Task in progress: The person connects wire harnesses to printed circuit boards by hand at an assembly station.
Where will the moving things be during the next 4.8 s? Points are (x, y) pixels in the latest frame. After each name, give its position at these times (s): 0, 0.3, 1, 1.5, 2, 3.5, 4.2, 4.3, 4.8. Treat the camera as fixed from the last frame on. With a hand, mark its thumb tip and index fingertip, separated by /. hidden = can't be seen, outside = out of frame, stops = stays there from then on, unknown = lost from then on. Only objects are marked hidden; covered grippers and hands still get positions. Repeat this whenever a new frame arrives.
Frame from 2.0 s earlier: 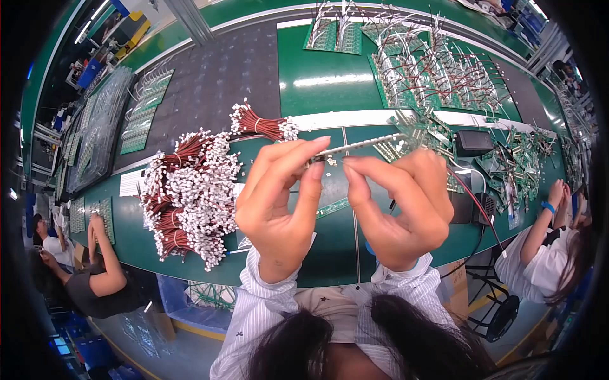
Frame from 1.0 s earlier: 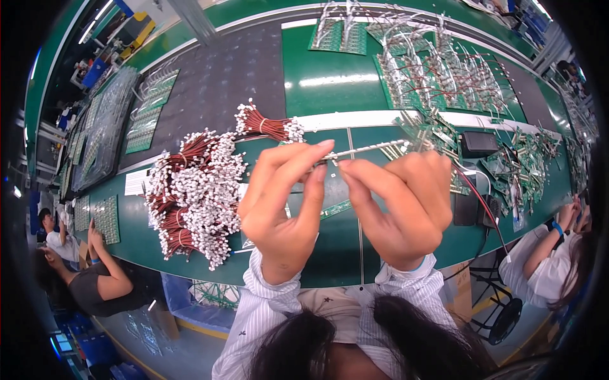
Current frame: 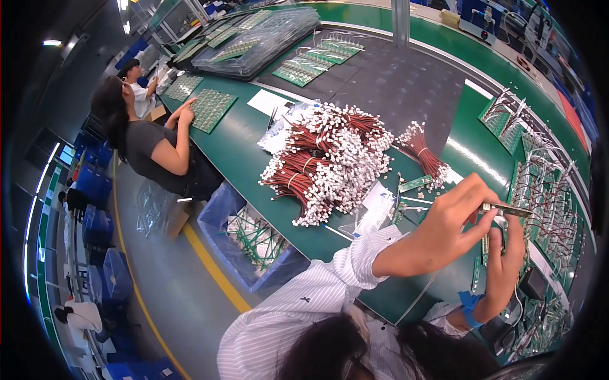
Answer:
narrow green circuit board: (507, 209) (499, 197) (492, 194) (460, 154) (454, 170) (446, 182) (445, 180) (446, 180) (454, 179)
green circuit board with ribbon cable and red wire: hidden hidden (513, 237) (481, 263) (468, 268) (515, 222) (512, 215) (511, 216) (515, 219)
left hand: (488, 214)/(495, 203) (482, 202)/(486, 191) (481, 197)/(482, 185) (471, 161)/(471, 164) (463, 174)/(471, 165) (454, 183)/(462, 175) (450, 183)/(453, 166) (451, 184)/(454, 166) (456, 183)/(460, 166)
right hand: (492, 229)/(505, 205) (473, 240)/(483, 209) (534, 222)/(546, 221) (550, 274)/(536, 275) (532, 263)/(495, 277) (473, 213)/(486, 206) (475, 212)/(484, 207) (475, 213)/(484, 208) (479, 218)/(486, 208)

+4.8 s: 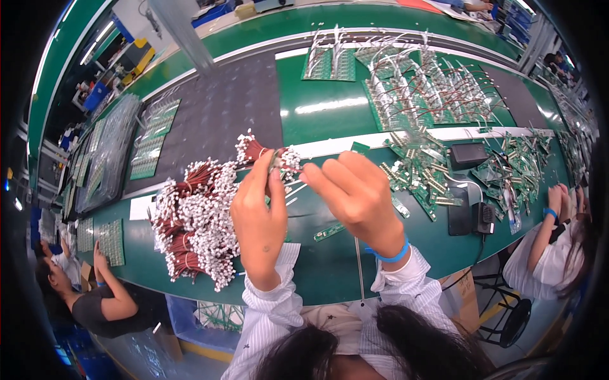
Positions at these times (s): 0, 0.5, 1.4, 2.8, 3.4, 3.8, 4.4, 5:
narrow green circuit board: (271, 173) (253, 179) hidden hidden hidden hidden hidden hidden
green circuit board with ribbon cable and red wire: (361, 149) (346, 153) hidden hidden hidden hidden hidden hidden
left hand: (275, 174)/(269, 156) (264, 175)/(261, 159) (286, 172)/(283, 138) (220, 191)/(232, 160) (238, 186)/(249, 160) (242, 181)/(252, 156) (246, 187)/(259, 160) (238, 193)/(253, 166)
right hand: (319, 184)/(314, 172) (304, 190)/(303, 182) (382, 193)/(390, 189) (515, 183)/(516, 180) (517, 175)/(516, 178) (539, 193)/(537, 192) (519, 203)/(516, 202) (511, 220)/(511, 220)

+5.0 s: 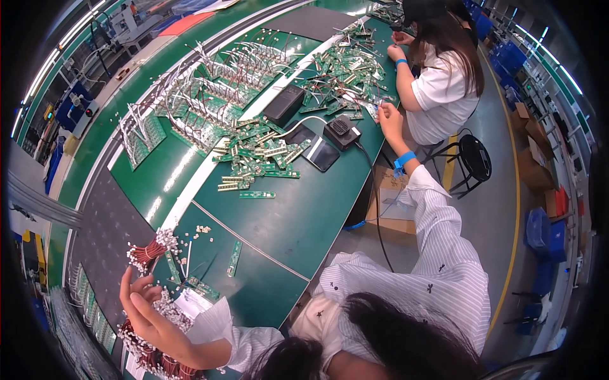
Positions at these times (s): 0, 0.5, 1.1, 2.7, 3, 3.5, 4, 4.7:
narrow green circuit board: hidden hidden (307, 140) (105, 352) (106, 356) (109, 298) (127, 256) (117, 279)
green circuit board with ribbon cable and red wire: (202, 288) (202, 288) (202, 288) (202, 288) (208, 292) (152, 282) (163, 258) (161, 266)
left hand: (131, 295)/(127, 270) (134, 300)/(130, 275) (124, 321)/(125, 295) (123, 369)/(123, 368) (122, 364)/(117, 364) (119, 302)/(109, 293) (130, 264)/(135, 247) (121, 280)/(128, 265)
right hand: (379, 108)/(379, 108) (375, 108)/(377, 106) (318, 138)/(312, 131) (211, 279)/(202, 277) (197, 284)/(196, 282) (146, 232)/(146, 242) (153, 233)/(150, 240) (154, 241)/(151, 245)

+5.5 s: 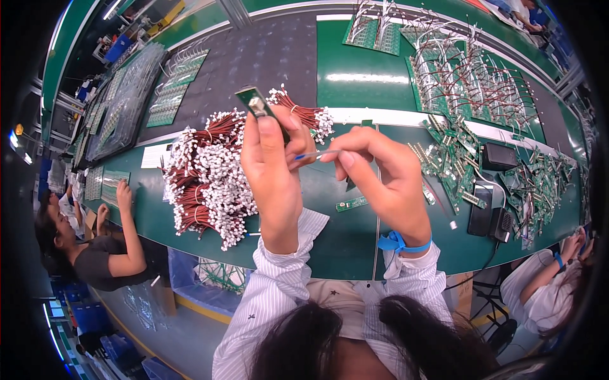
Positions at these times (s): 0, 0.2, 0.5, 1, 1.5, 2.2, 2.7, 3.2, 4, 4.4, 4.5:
narrow green circuit board: (263, 114) (267, 114) (300, 118) (348, 133) (366, 150) (370, 150) (374, 145) (386, 150) stops
green circuit board with ribbon cable and red wire: (352, 180) (363, 179) (381, 176) (414, 172) (447, 167) (439, 167) (446, 171) (449, 166) (442, 159) (437, 156) (437, 156)
left hand: (263, 122)/(289, 123) (259, 118)/(283, 109) (284, 122)/(307, 101) (318, 136)/(303, 113) (328, 151)/(322, 122) (333, 153)/(331, 128) (336, 147)/(338, 127) (350, 153)/(353, 133) (350, 155)/(349, 135) stops
right hand: (345, 159)/(335, 158) (336, 162)/(328, 158) (346, 164)/(342, 156) (407, 173)/(410, 155) (392, 180)/(399, 168) (389, 181)/(392, 170) (386, 200)/(386, 168) (380, 167)/(395, 161) (379, 191)/(389, 158) (373, 167)/(384, 159) (371, 175)/(382, 155)

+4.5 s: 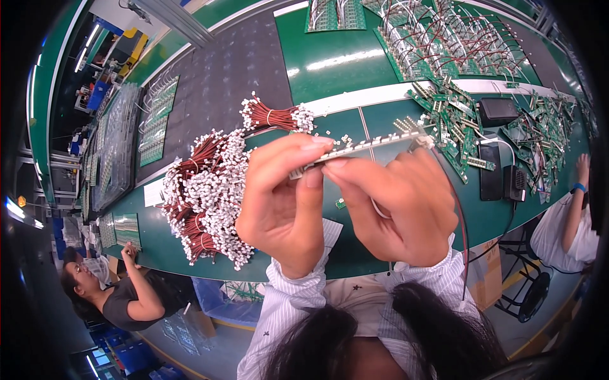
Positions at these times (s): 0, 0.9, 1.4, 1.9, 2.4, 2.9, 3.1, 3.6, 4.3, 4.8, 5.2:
narrow green circuit board: (356, 148) (332, 135) (332, 136) (272, 132) (305, 149) (342, 153) (282, 131) (259, 136) (285, 144) (282, 144) (287, 139)
green circuit board with ribbon cable and red wire: (419, 140) (406, 120) (408, 118) (287, 152) (320, 172) (343, 193) (337, 130) (352, 209) hidden hidden hidden
left hand: (317, 166)/(307, 144) (296, 159)/(285, 138) (297, 154)/(283, 139) (248, 153)/(238, 146) (280, 156)/(275, 150) (317, 159)/(311, 149) (263, 148)/(248, 128) (235, 142)/(235, 129) (290, 137)/(284, 113) (287, 137)/(279, 114) (289, 137)/(286, 113)
right hand: (347, 178)/(349, 157) (343, 162)/(345, 153) (333, 166)/(346, 148) (330, 142)/(328, 125) (321, 133)/(303, 126) (306, 170)/(310, 177) (336, 92)/(312, 81) (421, 117)/(380, 129) (350, 146)/(332, 129) (348, 146)/(330, 128) (355, 145)/(337, 124)

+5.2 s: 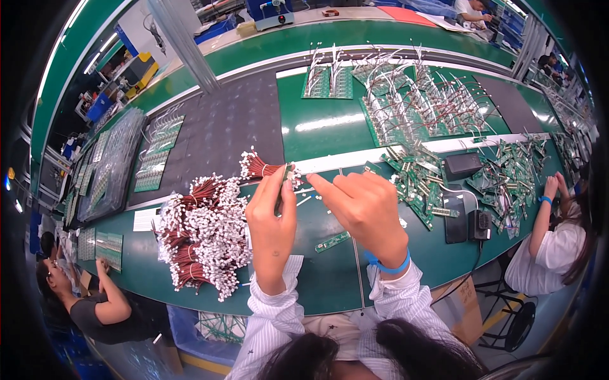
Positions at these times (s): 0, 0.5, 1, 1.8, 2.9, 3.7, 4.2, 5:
narrow green circuit board: (283, 188) (277, 190) (267, 195) hidden hidden hidden hidden hidden
narrow green circuit board: hidden hidden hidden hidden hidden hidden (394, 198) (366, 204)
left hand: (284, 186)/(284, 168) (284, 188)/(281, 173) (277, 192)/(271, 175) (206, 214)/(240, 192) (194, 233)/(224, 201) outside/(133, 349) (334, 202)/(343, 188) (356, 206)/(366, 181)
right hand: (333, 196)/(321, 179) (321, 199)/(307, 183) (314, 206)/(299, 187) (524, 147)/(524, 143) (493, 157)/(492, 158) (432, 177)/(433, 177) (395, 193)/(395, 193) (373, 210)/(370, 196)

